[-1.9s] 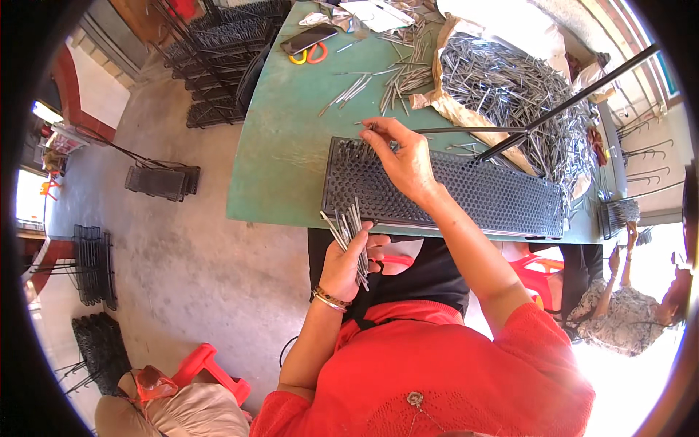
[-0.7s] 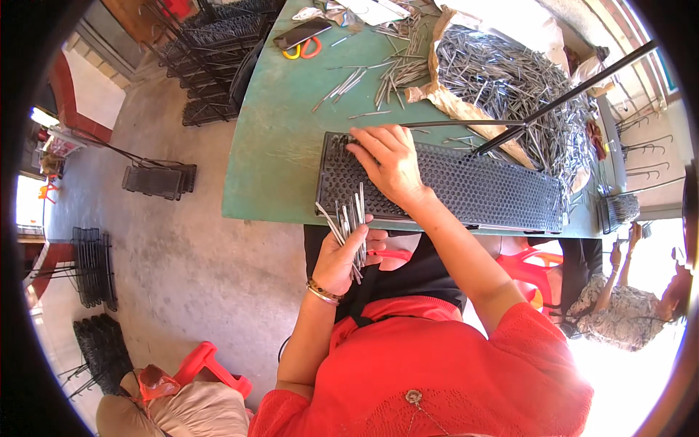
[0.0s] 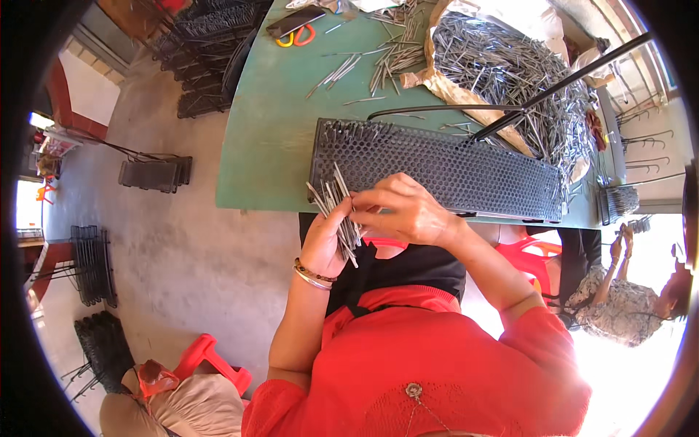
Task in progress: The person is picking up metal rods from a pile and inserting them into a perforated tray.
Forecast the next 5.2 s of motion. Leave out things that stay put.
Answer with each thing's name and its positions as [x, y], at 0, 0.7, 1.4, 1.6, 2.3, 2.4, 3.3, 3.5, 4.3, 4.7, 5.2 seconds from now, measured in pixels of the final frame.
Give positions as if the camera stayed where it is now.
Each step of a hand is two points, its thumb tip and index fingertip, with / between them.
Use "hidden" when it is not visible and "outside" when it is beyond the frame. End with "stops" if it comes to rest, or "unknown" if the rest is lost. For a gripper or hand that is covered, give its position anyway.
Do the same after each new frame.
bundle of thin metal rods: [339, 213] [349, 217] [343, 214] [342, 214] [334, 206] [330, 196] [243, 155] [285, 169] [363, 210] [368, 225] [357, 218]
few thin metal rods: hidden hidden hidden hidden hidden hidden hidden hidden [386, 141] [389, 129] [381, 126]
left hand: [341, 200]/[358, 197] [359, 210]/[370, 208] [353, 214]/[363, 215] [352, 213]/[363, 214] [350, 213]/[356, 216] [345, 201]/[347, 213] [256, 154]/[254, 159] [298, 172]/[294, 171] [376, 221]/[375, 225] [375, 225]/[382, 228] [364, 213]/[373, 212]
right hand: [375, 230]/[361, 215] [386, 123]/[388, 114] [375, 124]/[378, 109] [375, 123]/[377, 103] [372, 126]/[372, 107] [370, 128]/[369, 111] [365, 137]/[361, 127] [358, 141]/[357, 124] [398, 131]/[389, 124] [399, 119]/[400, 109] [391, 119]/[396, 108]

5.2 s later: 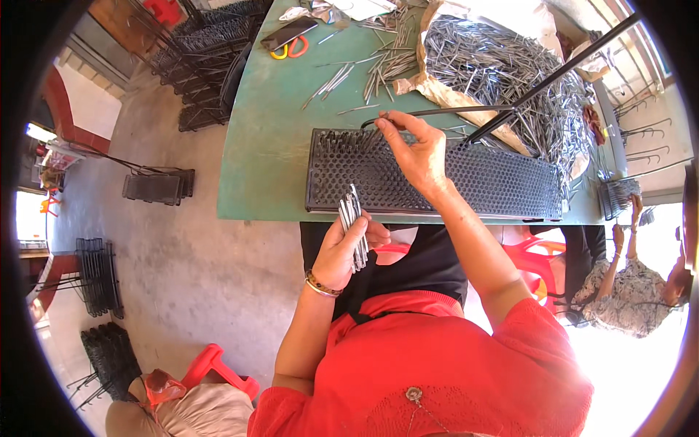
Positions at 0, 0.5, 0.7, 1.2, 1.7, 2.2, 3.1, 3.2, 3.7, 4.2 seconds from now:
bundle of thin metal rods: [354, 224] [355, 226] [356, 224] [357, 224] [356, 225] [358, 226] [367, 223] stops
left hand: [360, 220]/[370, 218] [363, 223]/[374, 219] [364, 223]/[375, 218] [363, 223]/[374, 217] [363, 222]/[375, 217] [364, 221]/[379, 213] [375, 217]/[386, 211] [374, 217]/[385, 211] [378, 222]/[389, 216] [380, 223]/[390, 218]
right hand: [382, 126]/[387, 114] [374, 131]/[379, 120] [373, 133]/[375, 117] [377, 131]/[379, 116] [374, 145]/[371, 131] [368, 166]/[369, 157] [403, 123]/[405, 113] [396, 127]/[399, 116] [382, 142]/[382, 126] [384, 142]/[385, 129]

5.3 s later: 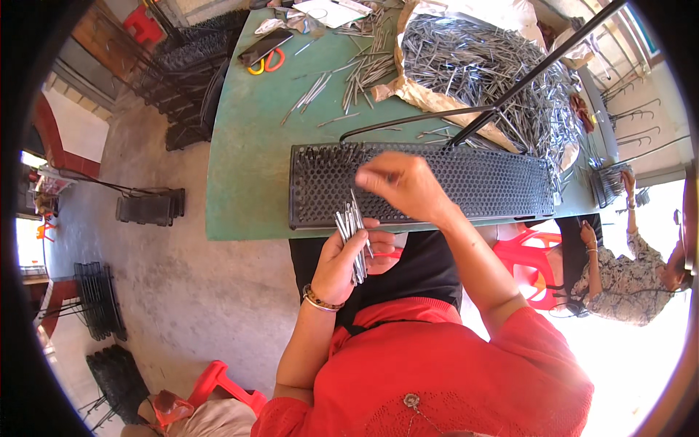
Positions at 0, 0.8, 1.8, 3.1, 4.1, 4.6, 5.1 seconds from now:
bundle of thin metal rods: [353, 235] [360, 231] [361, 237] [377, 226] [344, 225] [346, 223] [340, 225]
left hand: [363, 232]/[376, 223] [373, 227]/[382, 218] [371, 235]/[382, 221] [392, 252]/[392, 259] [351, 230]/[359, 226] stops
right hand: [366, 176]/[369, 168] [393, 131]/[393, 127] [375, 148]/[375, 130] [370, 247]/[366, 237] [362, 224]/[362, 214] [359, 208]/[359, 209] [380, 135]/[377, 128]

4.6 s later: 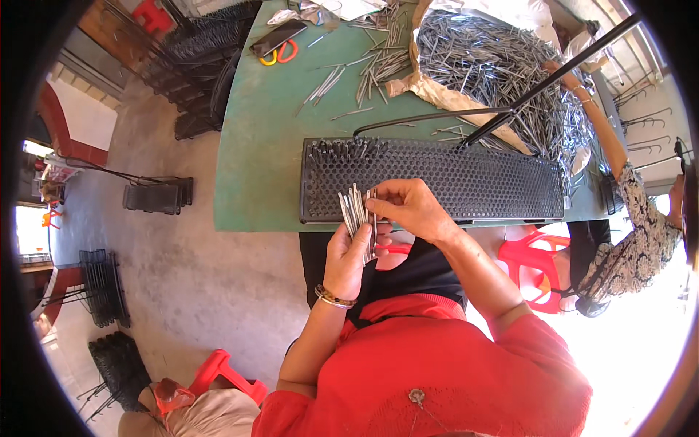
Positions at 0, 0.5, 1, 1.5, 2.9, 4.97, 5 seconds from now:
bundle of thin metal rods: [357, 219] [351, 220] [358, 220] [361, 222] [363, 225] [384, 224] [384, 224]
few thin metal rods: hidden [381, 141] [391, 143] [393, 150] hidden hidden hidden
left hand: [365, 223]/[373, 218] [362, 227]/[369, 221] [366, 230]/[374, 220] [369, 230]/[378, 221] [372, 233]/[381, 224] [393, 232]/[402, 226] [393, 232]/[402, 226]
right hand: [372, 204]/[371, 205] [395, 132]/[392, 124] [386, 138]/[389, 128] [378, 144]/[381, 131] [374, 153]/[369, 138] [395, 139]/[393, 123] [394, 140]/[391, 123]

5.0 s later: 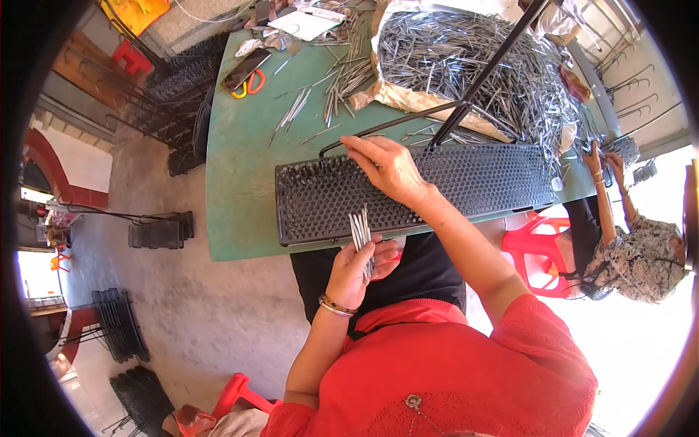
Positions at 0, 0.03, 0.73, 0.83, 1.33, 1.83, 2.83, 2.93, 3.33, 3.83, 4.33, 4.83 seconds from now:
few thin metal rods: hidden hidden hidden hidden hidden hidden hidden hidden [364, 177] [361, 151] hidden hidden
right hand: [357, 154]/[352, 139] [357, 155]/[350, 139] [364, 209]/[370, 203] [366, 216]/[371, 216] [369, 149]/[372, 134] [367, 152]/[369, 138] [364, 200]/[368, 192] [363, 219]/[365, 214] [373, 165]/[370, 152] [359, 155]/[361, 142] [353, 167]/[347, 153] [357, 170]/[352, 156]

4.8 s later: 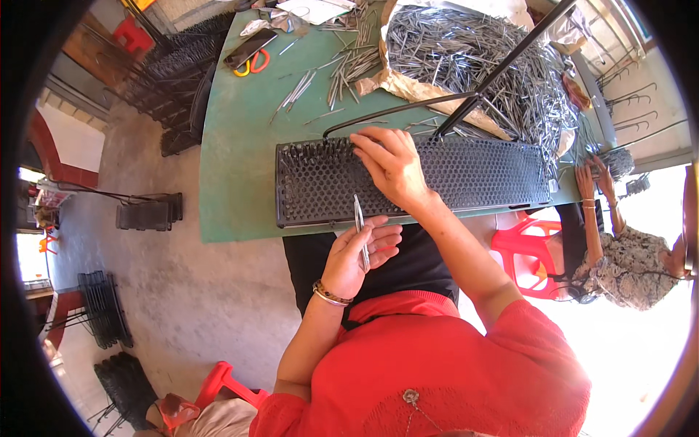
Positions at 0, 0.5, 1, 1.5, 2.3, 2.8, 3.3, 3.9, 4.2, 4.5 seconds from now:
bundle of thin metal rods: [360, 229] [389, 187] [391, 137] hidden hidden hidden hidden hidden hidden hidden
left hand: [365, 227]/[383, 220] [380, 240]/[384, 223] [369, 240]/[374, 227] [362, 238]/[367, 225] [291, 83]/[285, 76] [424, 55]/[415, 53] [407, 38]/[388, 36] [415, 36]/[399, 32] [415, 38]/[402, 33] [409, 40]/[404, 37]
right hand: [362, 154]/[360, 139] [389, 185]/[387, 184] [389, 138]/[391, 128] [383, 144]/[384, 130] [392, 142]/[392, 131] [393, 148]/[396, 138] [396, 154]/[397, 142] [391, 162]/[392, 144] [391, 163]/[391, 145] [387, 162]/[387, 147]

